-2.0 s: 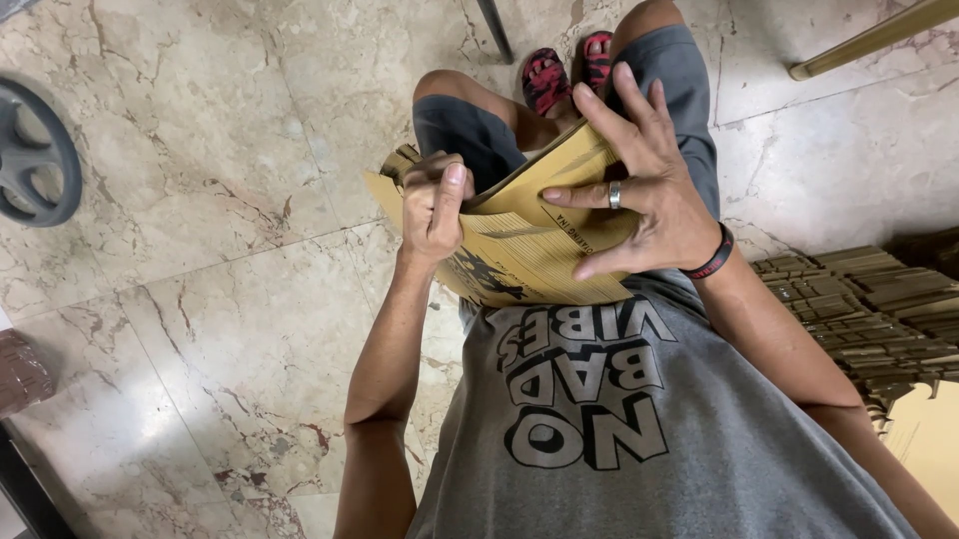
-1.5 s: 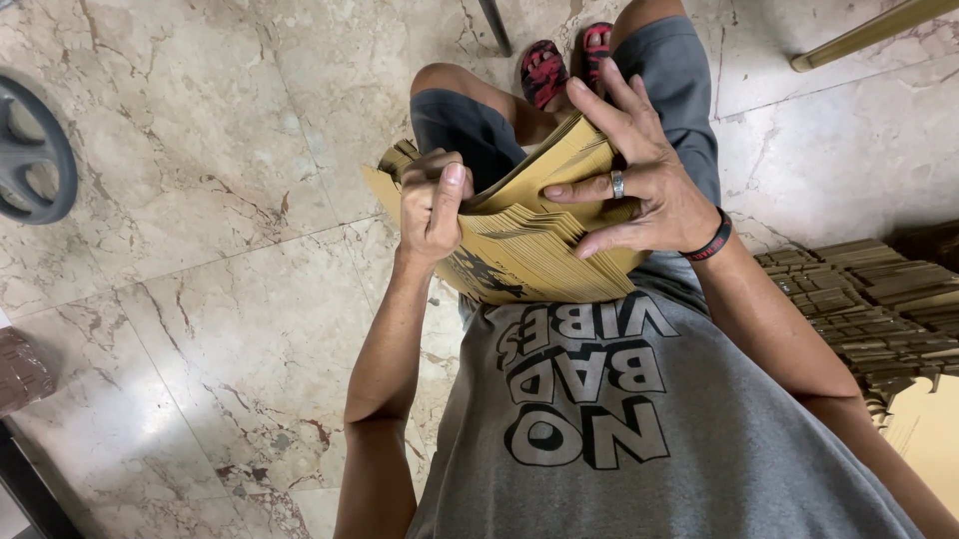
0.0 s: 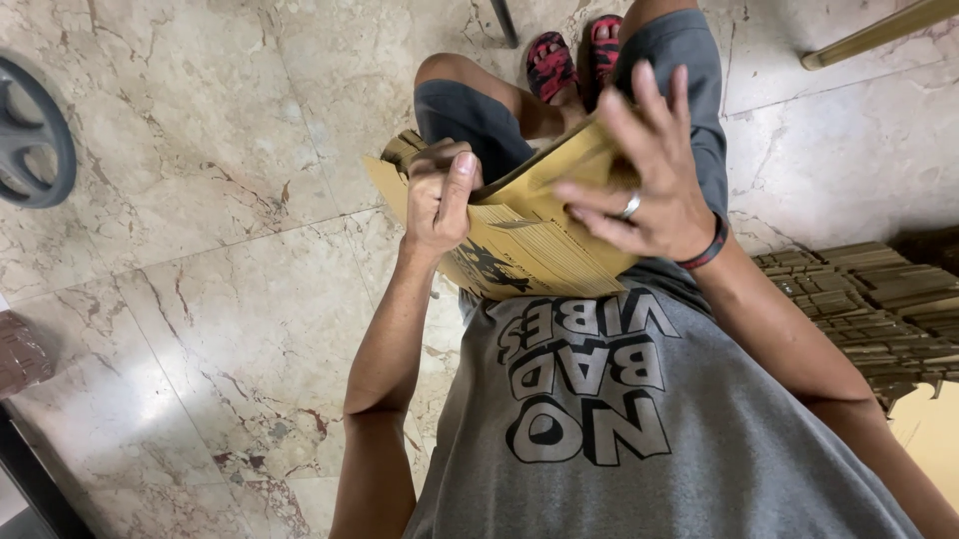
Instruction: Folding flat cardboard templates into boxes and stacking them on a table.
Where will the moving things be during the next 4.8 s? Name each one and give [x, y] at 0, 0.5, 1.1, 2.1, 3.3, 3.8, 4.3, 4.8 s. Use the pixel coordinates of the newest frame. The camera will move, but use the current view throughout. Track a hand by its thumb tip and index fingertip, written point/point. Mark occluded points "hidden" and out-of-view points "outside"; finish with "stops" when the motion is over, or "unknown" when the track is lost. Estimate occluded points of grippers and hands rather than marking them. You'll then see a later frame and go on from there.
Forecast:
right hand: [571, 216]/[547, 180] [557, 247]/[546, 188] [562, 238]/[549, 190] [552, 248]/[540, 195] [555, 234]/[528, 208] [547, 251]/[535, 204] [553, 242]/[537, 206] [545, 238]/[533, 226]

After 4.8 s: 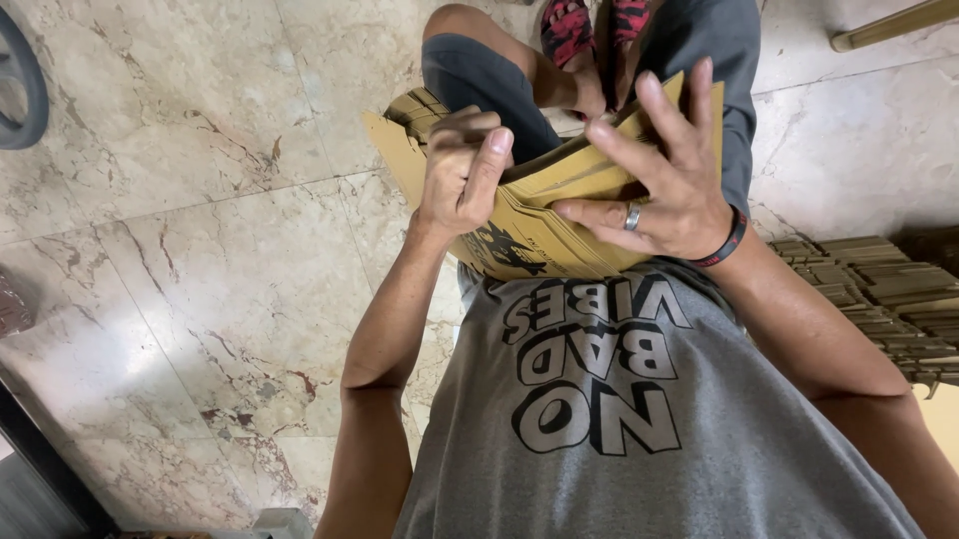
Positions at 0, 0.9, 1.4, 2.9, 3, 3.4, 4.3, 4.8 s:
stack of printed cardboard templates: [524, 204] [540, 177] [545, 151] [544, 170] [562, 186] [433, 190] [546, 186] [546, 99]
single printed cardboard template: hidden hidden outside hidden hidden [724, 159] [554, 204] hidden
left hand: [504, 138]/[497, 182] [596, 34]/[564, 104] [678, 14]/[617, 58] [700, 26]/outside [755, 162]/[805, 38] [556, 141]/[555, 85] [441, 139]/[388, 140] [310, 141]/[314, 121]
right hand: [563, 220]/[554, 206] [616, 170]/[629, 135] outside unknown

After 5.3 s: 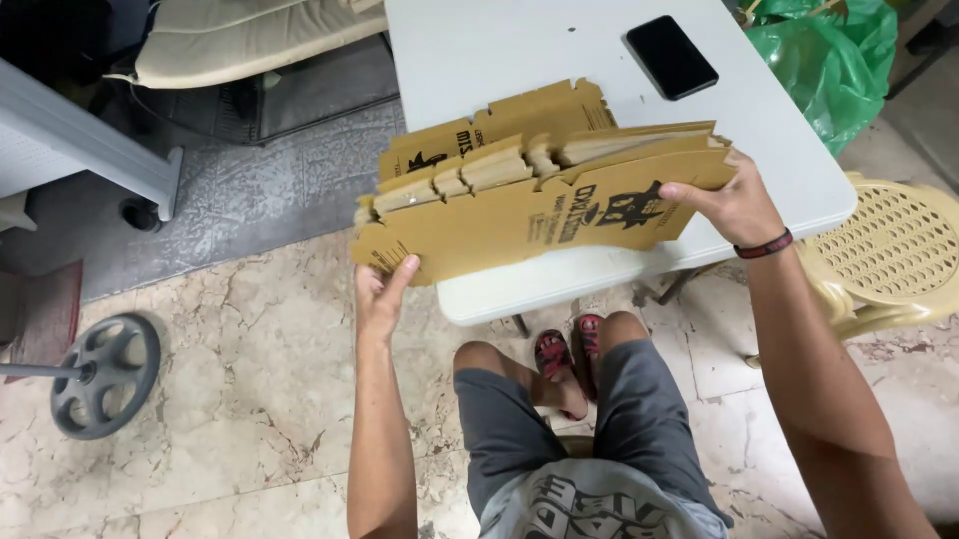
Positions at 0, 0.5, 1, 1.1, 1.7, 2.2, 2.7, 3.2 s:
stack of printed cardboard templates: [542, 207] [542, 204] [540, 201] [558, 197] [563, 201] [551, 208] [484, 129] [492, 160]
left hand: [415, 260]/[400, 237] [408, 251]/[380, 222] [430, 260]/[374, 251] [416, 256]/[383, 232] [408, 261]/[385, 237] [403, 274]/[381, 247] [342, 158]/[316, 139] [378, 176]/[378, 160]
right hand: [662, 190]/[664, 153] [683, 176]/[715, 101] [699, 170]/[716, 94] [692, 173]/[741, 96] [692, 179]/[692, 166] [698, 176]/[694, 158] [636, 63]/[640, 57] [612, 106]/[613, 106]

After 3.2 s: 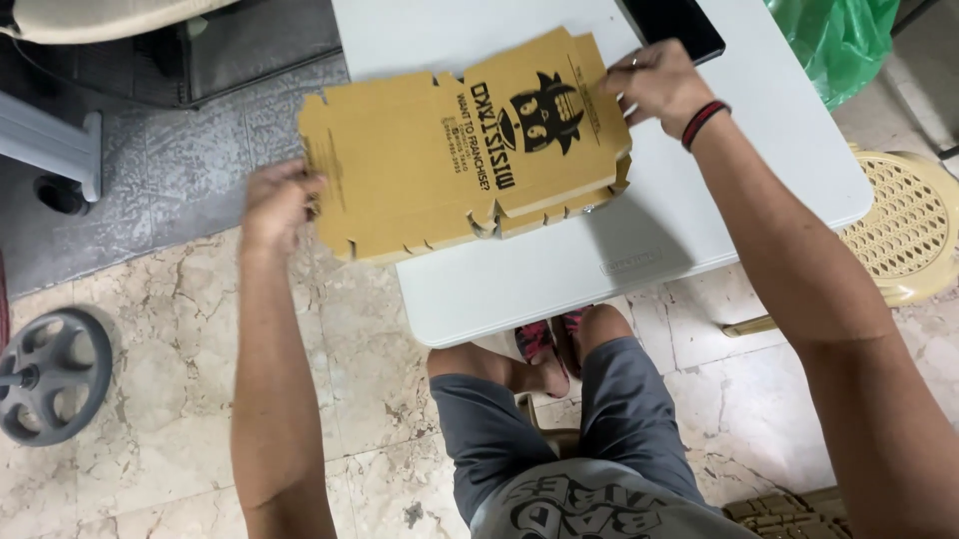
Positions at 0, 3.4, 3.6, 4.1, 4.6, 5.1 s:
stack of printed cardboard templates: [462, 147] [454, 128] stops
stack of printed cardboard templates: hidden outside outside outside [823, 477] [582, 457]
left hand: [324, 182]/[323, 161] [476, 357]/[452, 335] [488, 353]/[465, 330] outside/[761, 502] [708, 439]/[690, 397] [500, 426]/[496, 387]
right hand: [603, 88]/[603, 87] outside outside outside [847, 529]/[853, 497] [758, 432]/[693, 418]

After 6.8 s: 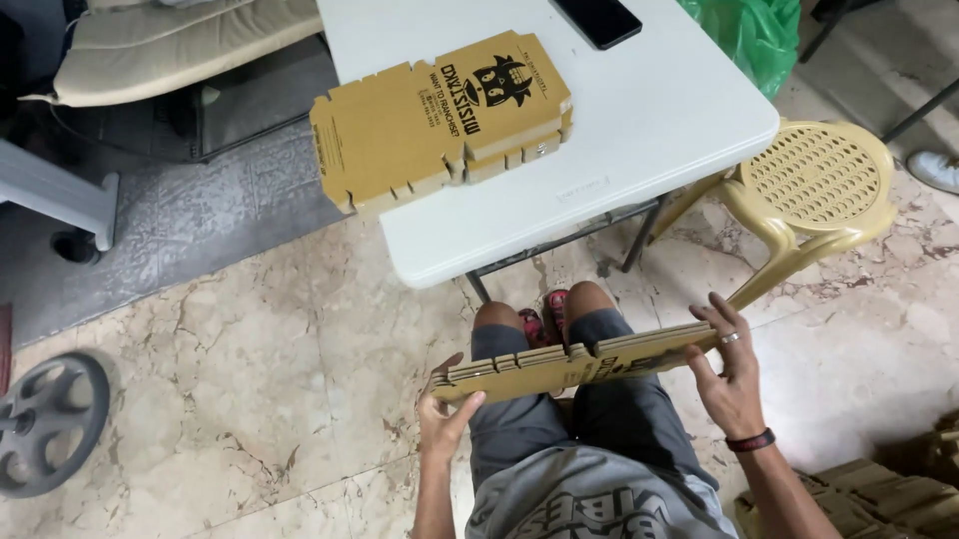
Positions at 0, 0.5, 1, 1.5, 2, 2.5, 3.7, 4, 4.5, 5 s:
stack of printed cardboard templates: [572, 364] [574, 356] [544, 346] [526, 390] [541, 406] [559, 408] [564, 428] [561, 444] [563, 445] [565, 432]
left hand: [485, 398]/[469, 369] [492, 393]/[465, 369] [524, 374]/[504, 384] [442, 394]/[429, 389] [436, 422]/[431, 418] [449, 400]/[411, 381] [474, 356]/[482, 403] [460, 377]/[477, 421] stops
right hand: [681, 354]/[690, 315] [680, 344]/[684, 319] [606, 357]/[610, 338] [581, 316]/[600, 303] [552, 327]/[597, 325] [544, 342]/[593, 338] [637, 426]/[590, 391] [609, 444]/[588, 436] [600, 419]/[565, 391] [600, 439]/[570, 397]

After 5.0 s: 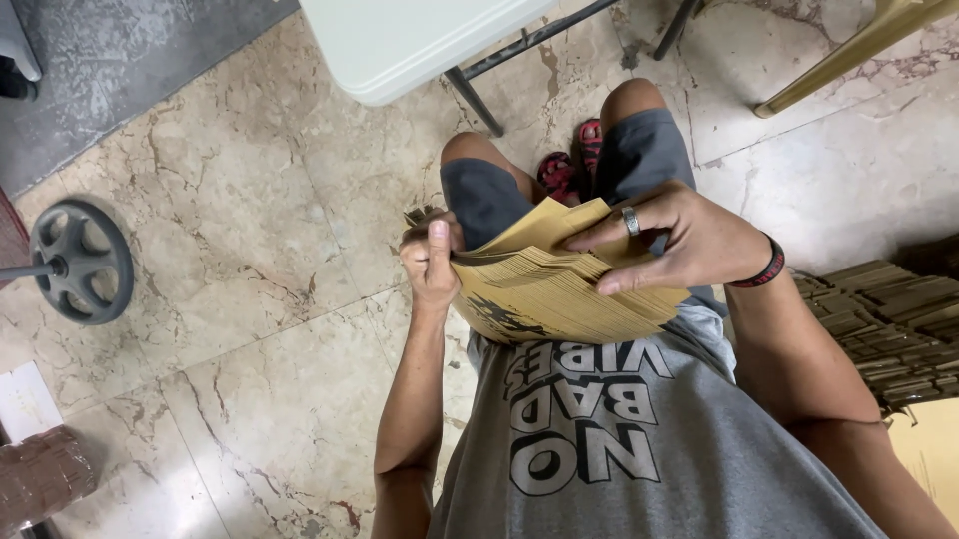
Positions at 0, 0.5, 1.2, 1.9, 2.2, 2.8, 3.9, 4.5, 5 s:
stack of printed cardboard templates: [557, 281] [558, 271] [549, 267] [531, 261] [522, 264] stops
left hand: [436, 225]/[462, 265] [440, 217]/[464, 260] [445, 211]/[469, 257] [450, 204]/[470, 246] [453, 202]/[469, 246] [445, 212]/[465, 254] [449, 212]/[467, 255] stops
right hand: [595, 297]/[563, 249] [603, 271]/[572, 230] [593, 279]/[562, 236] [596, 257]/[566, 226] [580, 290]/[558, 236] [574, 274]/[549, 232] [573, 277]/[553, 225] [579, 236]/[539, 221] [566, 283]/[539, 222]

